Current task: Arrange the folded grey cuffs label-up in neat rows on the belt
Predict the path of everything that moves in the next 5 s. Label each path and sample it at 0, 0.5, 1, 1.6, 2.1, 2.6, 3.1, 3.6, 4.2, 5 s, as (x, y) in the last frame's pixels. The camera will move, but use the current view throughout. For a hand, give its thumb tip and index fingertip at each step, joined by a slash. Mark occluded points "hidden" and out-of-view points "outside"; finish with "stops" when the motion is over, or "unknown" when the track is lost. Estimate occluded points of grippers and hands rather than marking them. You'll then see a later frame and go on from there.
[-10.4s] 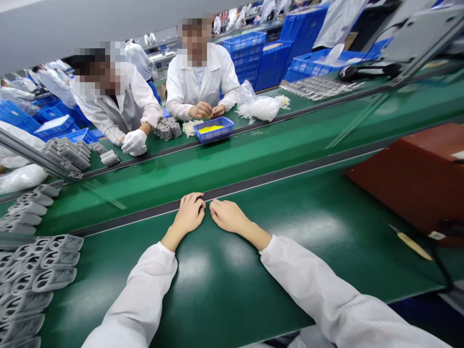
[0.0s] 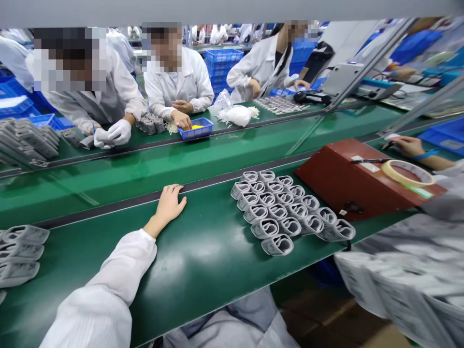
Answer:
bunch of folded grey cuffs: hidden (219, 272) (177, 232) (183, 229) (185, 231) (175, 259) (181, 242) (182, 244) (185, 243) (189, 242)
left hand: (184, 196)/(184, 187) (154, 232)/(158, 224) (136, 222)/(130, 209) (140, 219)/(135, 204) (143, 224)/(135, 213) (155, 303)/(133, 281) (165, 265)/(149, 258) (141, 250)/(127, 237) (142, 235)/(140, 233) (163, 248)/(157, 231)

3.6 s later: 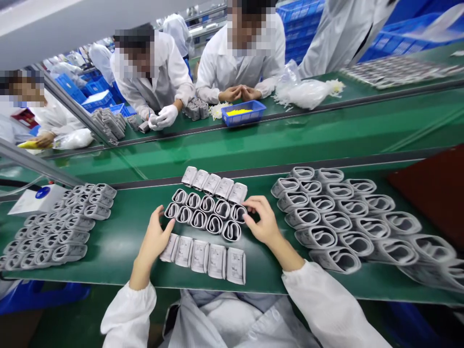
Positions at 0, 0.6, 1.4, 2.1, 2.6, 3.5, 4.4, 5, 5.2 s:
bunch of folded grey cuffs: (207, 222) (209, 223) (213, 223) (212, 227) (201, 232) (218, 227) (220, 228) stops
left hand: (172, 218)/(163, 206) (174, 207)/(173, 205) (189, 221)/(186, 206) (213, 200)/(215, 184) (177, 202)/(171, 194) (190, 260)/(198, 255) (181, 189)/(180, 193) (183, 190)/(187, 186) (184, 191)/(189, 185)
right hand: (242, 211)/(240, 204) (239, 205)/(244, 203) (246, 202)/(248, 202) outside (230, 271)/(225, 258) (210, 181)/(208, 169) (242, 183)/(239, 179) (241, 185)/(240, 173) (240, 185)/(244, 171)

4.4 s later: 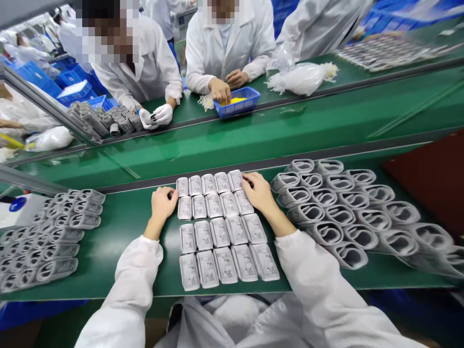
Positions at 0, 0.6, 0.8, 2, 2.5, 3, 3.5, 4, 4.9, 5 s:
left hand: (175, 190)/(175, 194) (178, 191)/(182, 185) (179, 191)/(184, 185) (182, 189)/(181, 182) (183, 189)/(182, 181) (182, 188)/(181, 180) (180, 187)/(179, 177) stops
right hand: (240, 180)/(236, 175) (239, 182)/(238, 169) stops

